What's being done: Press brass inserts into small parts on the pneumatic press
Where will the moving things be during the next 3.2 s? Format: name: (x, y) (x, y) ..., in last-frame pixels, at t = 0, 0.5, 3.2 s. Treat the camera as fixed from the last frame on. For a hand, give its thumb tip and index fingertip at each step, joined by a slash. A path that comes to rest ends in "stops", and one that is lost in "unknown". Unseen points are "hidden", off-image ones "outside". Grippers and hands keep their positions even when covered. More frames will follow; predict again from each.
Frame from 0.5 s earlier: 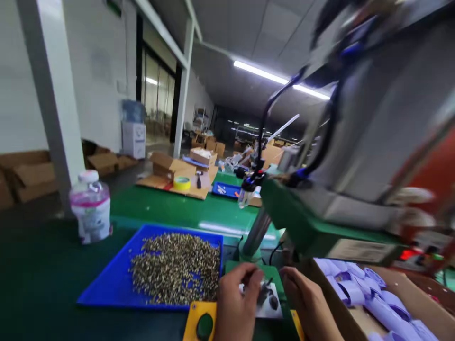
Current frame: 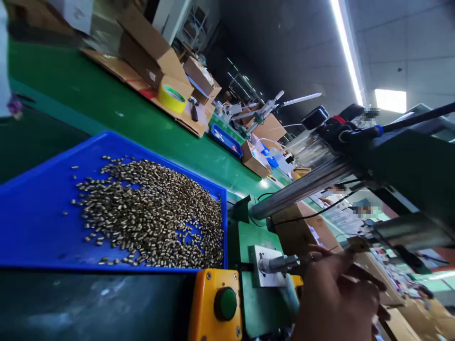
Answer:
metal tweezers: (390, 306) (339, 310) hidden
left hand: (386, 295)/(365, 260) (338, 291)/(348, 282) (352, 247)/(362, 241)

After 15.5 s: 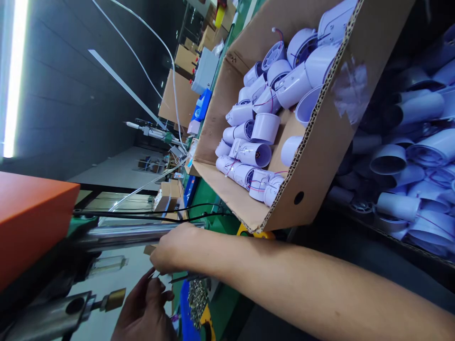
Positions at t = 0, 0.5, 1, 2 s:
metal tweezers: (152, 273) (146, 276) (140, 279) hidden

